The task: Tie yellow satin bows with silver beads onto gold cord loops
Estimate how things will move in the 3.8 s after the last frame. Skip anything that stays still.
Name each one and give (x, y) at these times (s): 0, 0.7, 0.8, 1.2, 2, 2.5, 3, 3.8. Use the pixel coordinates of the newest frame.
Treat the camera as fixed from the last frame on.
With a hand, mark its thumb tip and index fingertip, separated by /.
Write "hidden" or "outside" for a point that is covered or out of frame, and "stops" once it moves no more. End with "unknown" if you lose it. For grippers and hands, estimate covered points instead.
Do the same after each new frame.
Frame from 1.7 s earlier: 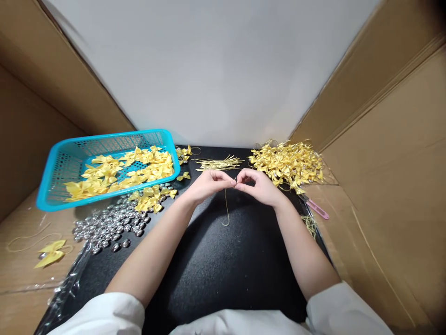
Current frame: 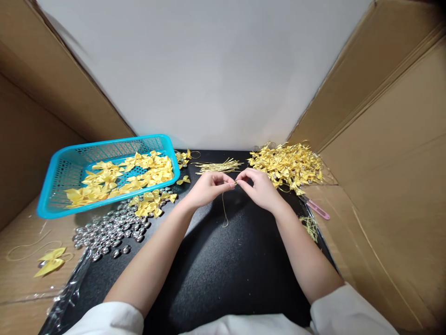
right hand: (238, 180)/(238, 184) (235, 185)/(238, 187) (234, 186)/(238, 186) (235, 183)/(238, 187) (239, 176)/(242, 177) (243, 190)/(239, 176) (236, 186)/(237, 179) (241, 185)/(245, 179)

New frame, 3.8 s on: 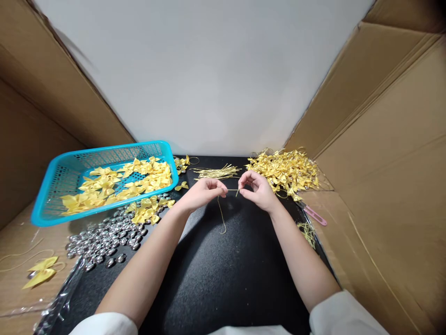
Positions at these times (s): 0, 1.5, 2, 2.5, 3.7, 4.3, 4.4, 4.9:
gold cord: (220, 209) (238, 190) stops
sewing needle: (232, 190) (224, 228) stops
left hand: (227, 191)/(227, 194) (239, 186)/(235, 195) (238, 186)/(235, 193) (237, 186)/(234, 192) stops
right hand: (239, 191)/(243, 185) (241, 190)/(252, 186) (248, 189)/(252, 184) (245, 188)/(248, 187) (243, 188)/(244, 188) (246, 190)/(248, 189) (240, 192)/(244, 186) (247, 188)/(246, 189)

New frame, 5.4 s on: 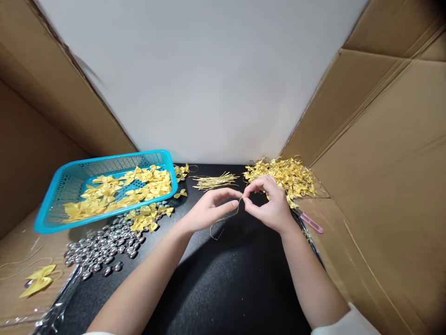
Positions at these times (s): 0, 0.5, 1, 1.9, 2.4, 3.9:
gold cord: (226, 217) (255, 215) (236, 230) (250, 237) (251, 237) hidden
pink thread snips: (309, 221) (315, 220) (318, 219) (310, 255) (311, 256) (328, 237)
sewing needle: (221, 234) (224, 232) (226, 231) (236, 228) (236, 228) hidden
left hand: (239, 203)/(243, 200) (258, 216)/(255, 224) (282, 236)/(281, 245) (304, 246)/(299, 259) (305, 247)/(299, 259) (261, 202)/(259, 209)
right hand: (248, 197)/(249, 196) (297, 210)/(299, 206) (319, 220)/(318, 222) (315, 257)/(312, 269) (316, 257)/(314, 270) (273, 242)/(256, 250)

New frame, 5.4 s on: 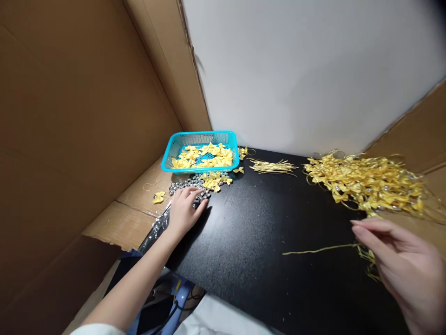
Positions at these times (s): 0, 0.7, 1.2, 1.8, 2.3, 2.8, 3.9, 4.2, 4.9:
gold cord: (324, 248) (312, 251) (295, 249) (292, 246) stops
yellow satin bow: hidden (229, 187) (290, 211) (284, 213) (285, 219) (284, 216) (286, 221) stops
sewing needle: (348, 221) (322, 222) hidden hidden hidden (291, 227) hidden hidden hidden
left hand: (205, 198)/(202, 192) (227, 184)/(224, 187) (291, 213)/(289, 208) (288, 219)/(286, 213) (282, 212)/(278, 211) (287, 219)/(283, 215) (286, 225)/(287, 214) stops
right hand: (351, 229)/(355, 226) (322, 229)/(322, 236) (294, 215)/(290, 218) (293, 219)/(289, 223) (295, 227)/(289, 223) (300, 223)/(294, 227) (294, 224)/(288, 228) stops

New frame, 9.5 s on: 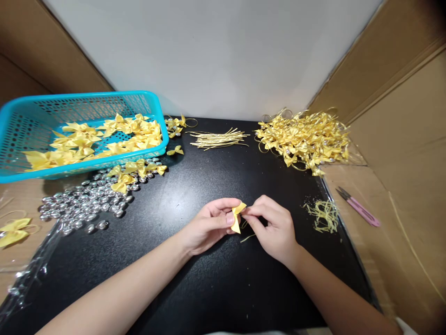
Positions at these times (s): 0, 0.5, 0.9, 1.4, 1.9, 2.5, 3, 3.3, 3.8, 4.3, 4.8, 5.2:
right hand: (246, 212)/(241, 218) (248, 211)/(241, 217) (248, 211)/(242, 217) (246, 213)/(241, 219) (244, 216)/(241, 223) (244, 214)/(243, 219) (248, 216)/(244, 222) (249, 216)/(245, 222) (248, 216)/(246, 223) (247, 218)/(247, 225) stops

